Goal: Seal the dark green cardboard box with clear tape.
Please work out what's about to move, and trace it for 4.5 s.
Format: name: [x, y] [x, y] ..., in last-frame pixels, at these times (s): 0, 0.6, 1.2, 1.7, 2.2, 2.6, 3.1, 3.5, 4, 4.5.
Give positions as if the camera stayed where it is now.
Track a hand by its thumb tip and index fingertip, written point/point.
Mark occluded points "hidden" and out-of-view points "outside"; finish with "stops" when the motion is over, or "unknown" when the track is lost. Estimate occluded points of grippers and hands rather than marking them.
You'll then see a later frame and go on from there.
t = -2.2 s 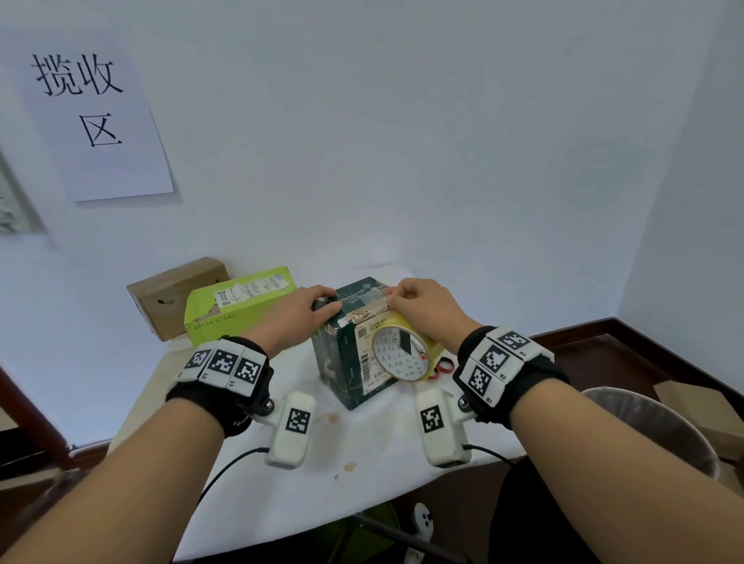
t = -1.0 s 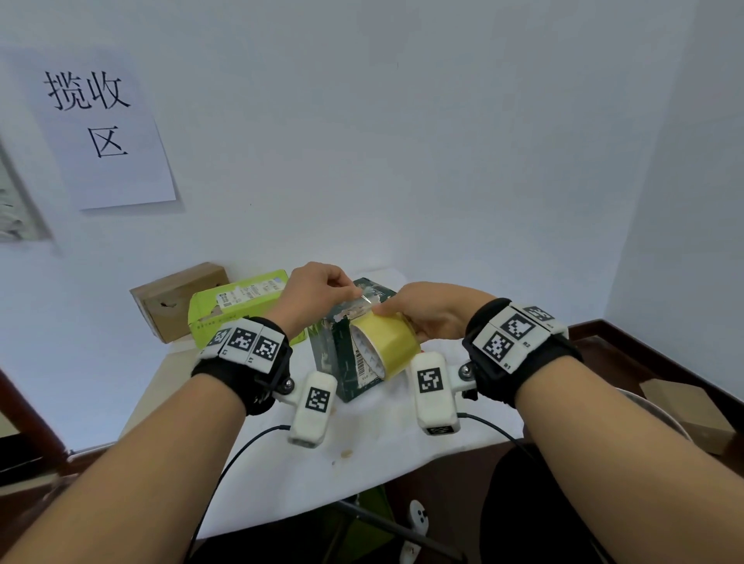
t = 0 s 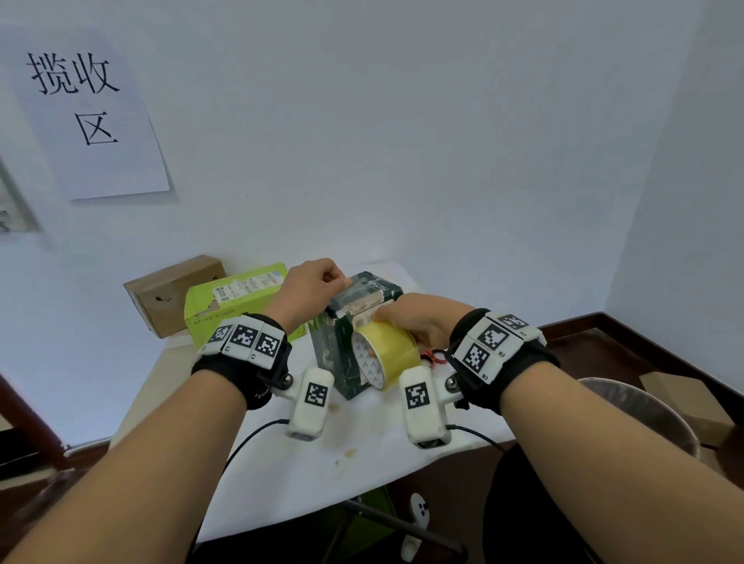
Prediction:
yellowish roll of clear tape: [385, 354] [384, 353] [384, 359] [384, 362] [383, 362] [382, 362] [381, 363] [382, 364] [379, 362] [383, 373]
left hand: [349, 276]/[343, 285] [349, 280]/[344, 287] [352, 289]/[346, 296] [352, 291]/[345, 297] [353, 291]/[340, 286] [340, 296]/[348, 297] [338, 293]/[353, 286] [324, 311]/[352, 305] [346, 332]/[358, 307] [345, 336]/[358, 310]
right hand: [372, 316]/[376, 324] [372, 314]/[376, 325] [372, 318]/[377, 331] [374, 318]/[379, 335] [372, 319]/[378, 335] [370, 320]/[379, 335] [371, 320]/[377, 335] [369, 319]/[371, 332] [368, 321]/[370, 333] [361, 326]/[378, 339]

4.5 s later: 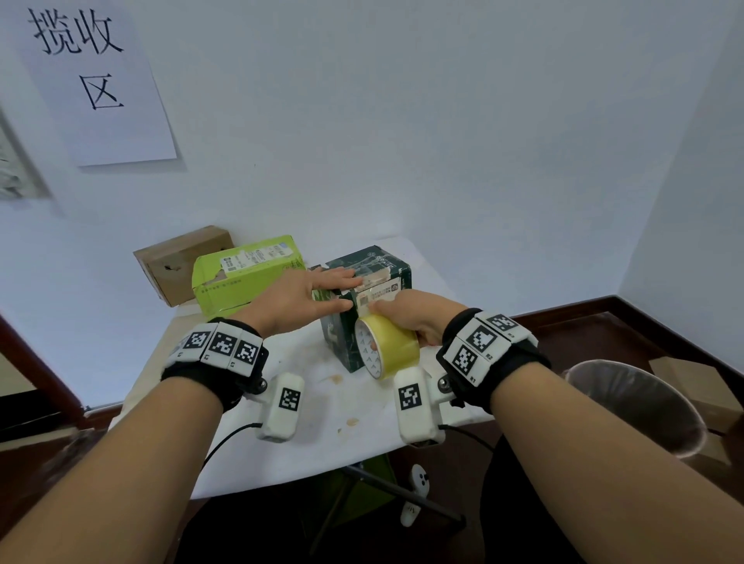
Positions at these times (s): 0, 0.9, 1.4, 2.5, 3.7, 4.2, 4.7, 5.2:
yellowish roll of clear tape: [387, 345] [383, 343] [377, 342] [377, 342] [377, 342] [341, 334] [337, 333] [333, 338]
red-handled scissors: [430, 330] [430, 330] [430, 330] [428, 315] [335, 254] [333, 263] stops
left hand: [349, 307]/[363, 282] [378, 284]/[358, 284] [377, 288]/[357, 283] [368, 296]/[352, 284] [324, 288]/[323, 308] [337, 299]/[343, 304] [339, 297]/[347, 302] [344, 300]/[353, 309]
right hand: [366, 297]/[383, 312] [366, 298]/[375, 318] [443, 317]/[435, 316] [435, 342]/[433, 332] [354, 270]/[349, 250] [355, 274]/[351, 256] stops

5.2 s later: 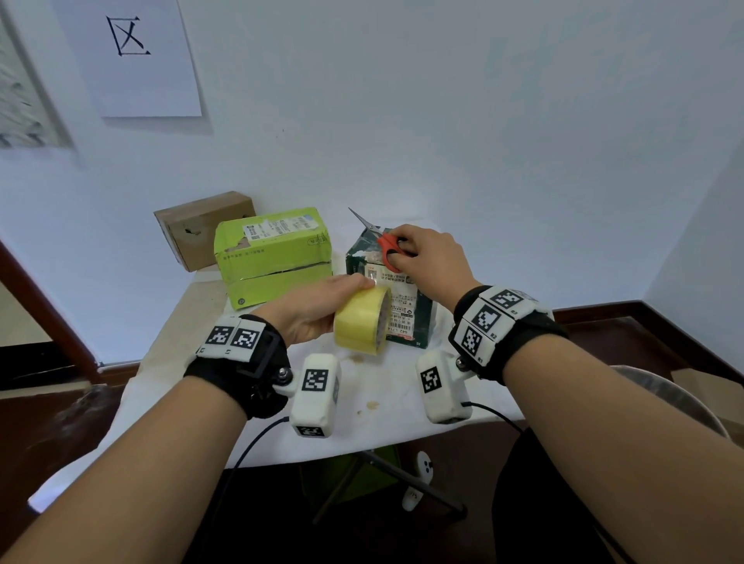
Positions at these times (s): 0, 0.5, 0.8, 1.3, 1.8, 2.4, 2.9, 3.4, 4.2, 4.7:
yellowish roll of clear tape: [362, 320] [357, 340] [356, 334] [370, 328] [364, 330] [362, 328] [360, 325] [361, 320] stops
red-handled scissors: [382, 240] [383, 237] [382, 237] [395, 207] [418, 283] [401, 292] [408, 288] [392, 286] [426, 318] [464, 328]
left hand: [376, 280]/[383, 292] [374, 302]/[381, 309] [370, 308]/[377, 297] [376, 289]/[378, 293] [370, 289]/[376, 296] [369, 290]/[373, 293] [367, 289]/[370, 293] [366, 286]/[371, 287] [369, 286]/[375, 287] [372, 284]/[377, 287]
right hand: [388, 253]/[384, 235] [388, 252]/[383, 235] [386, 251]/[382, 235] [396, 227]/[388, 217] [400, 293]/[428, 299] [387, 301]/[413, 311] [397, 302]/[414, 305] [382, 297]/[399, 306] [429, 343]/[444, 344] [471, 327]/[486, 325]

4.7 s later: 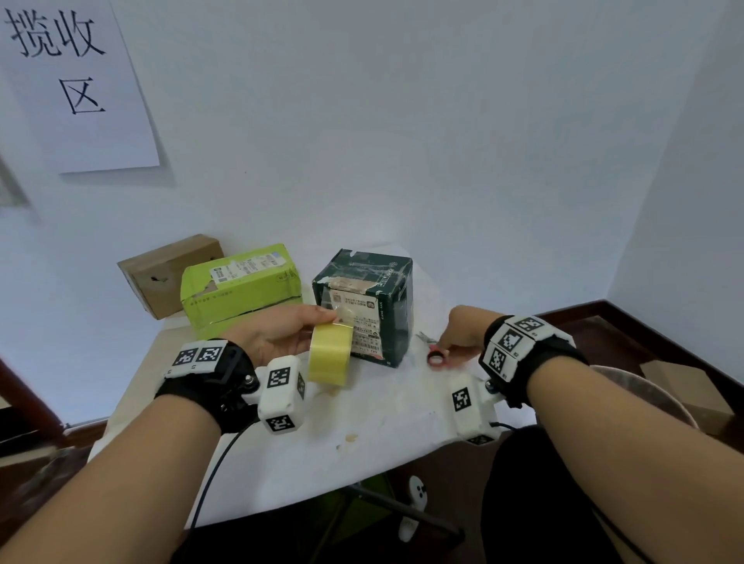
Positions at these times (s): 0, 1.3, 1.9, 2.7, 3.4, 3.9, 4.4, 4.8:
yellowish roll of clear tape: [330, 354] [321, 344] [245, 359] [252, 368] [256, 365] stops
left hand: [339, 316]/[344, 319] [337, 311]/[343, 314] [265, 335]/[261, 340] [277, 346]/[275, 331] [337, 299]/[338, 268] [359, 316]/[338, 246] [370, 292]/[353, 251] [367, 274]/[374, 264]
right hand: [440, 347]/[453, 344] [335, 281]/[337, 262] [335, 284]/[338, 268] [340, 289]/[339, 269] [367, 271]/[389, 252] [400, 259]/[391, 271] [375, 249]/[381, 249] [388, 257]/[380, 260]

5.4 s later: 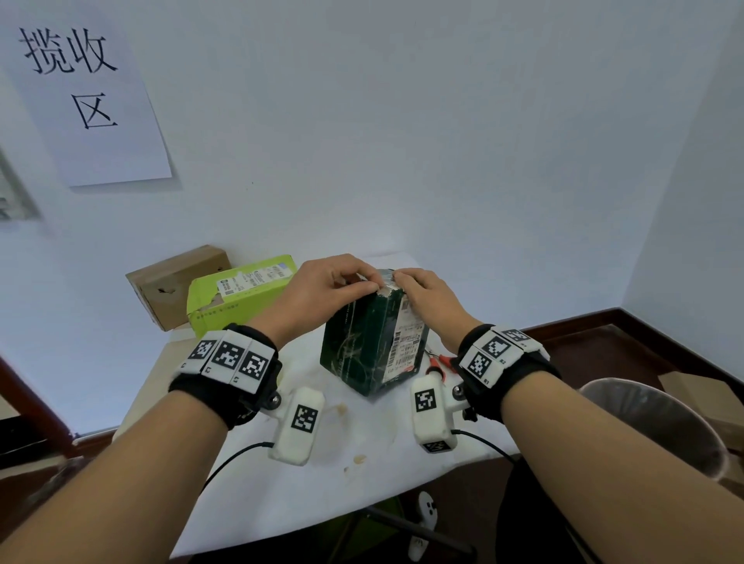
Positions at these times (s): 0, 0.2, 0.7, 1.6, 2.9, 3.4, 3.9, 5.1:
dark green cardboard box: [375, 333] [376, 333] [376, 334] [374, 338] [367, 342] [370, 281] [393, 278] [369, 313]
left hand: [375, 285]/[380, 286] [369, 288]/[374, 288] [381, 293]/[380, 294] [376, 296]/[375, 295] [336, 306]/[345, 310] [340, 287]/[355, 264] [371, 300]/[401, 276] [343, 293]/[337, 273]
right hand: [396, 271]/[388, 274] [396, 271]/[389, 274] [399, 270]/[390, 276] [390, 280]/[383, 278] [380, 294]/[390, 308] [402, 275]/[402, 249] [396, 247]/[444, 253] [404, 300]/[413, 261]

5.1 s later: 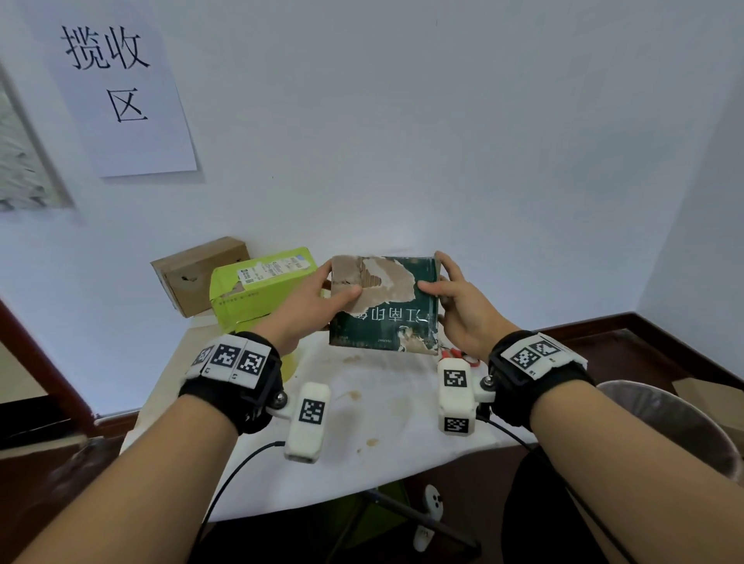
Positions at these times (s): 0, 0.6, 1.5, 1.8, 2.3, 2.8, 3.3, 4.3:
dark green cardboard box: [385, 302] [379, 312] [369, 300] [371, 310] [375, 322] [373, 322] [369, 327] [369, 327]
red-handled scissors: [451, 354] [451, 354] [451, 354] [451, 354] [451, 354] [460, 356] [458, 297] [451, 324]
left hand: [361, 281]/[356, 263] [335, 294]/[338, 270] [364, 333]/[361, 350] [355, 346]/[372, 283] [384, 340]/[390, 296] [380, 337]/[384, 291] [393, 336]/[387, 294] [398, 342]/[393, 297]
right hand: [420, 290]/[429, 254] [405, 284]/[420, 249] [406, 283]/[406, 281] [396, 287]/[399, 283] [452, 356]/[468, 351] [458, 363]/[467, 361] [452, 299]/[456, 293] [455, 313]/[451, 314]

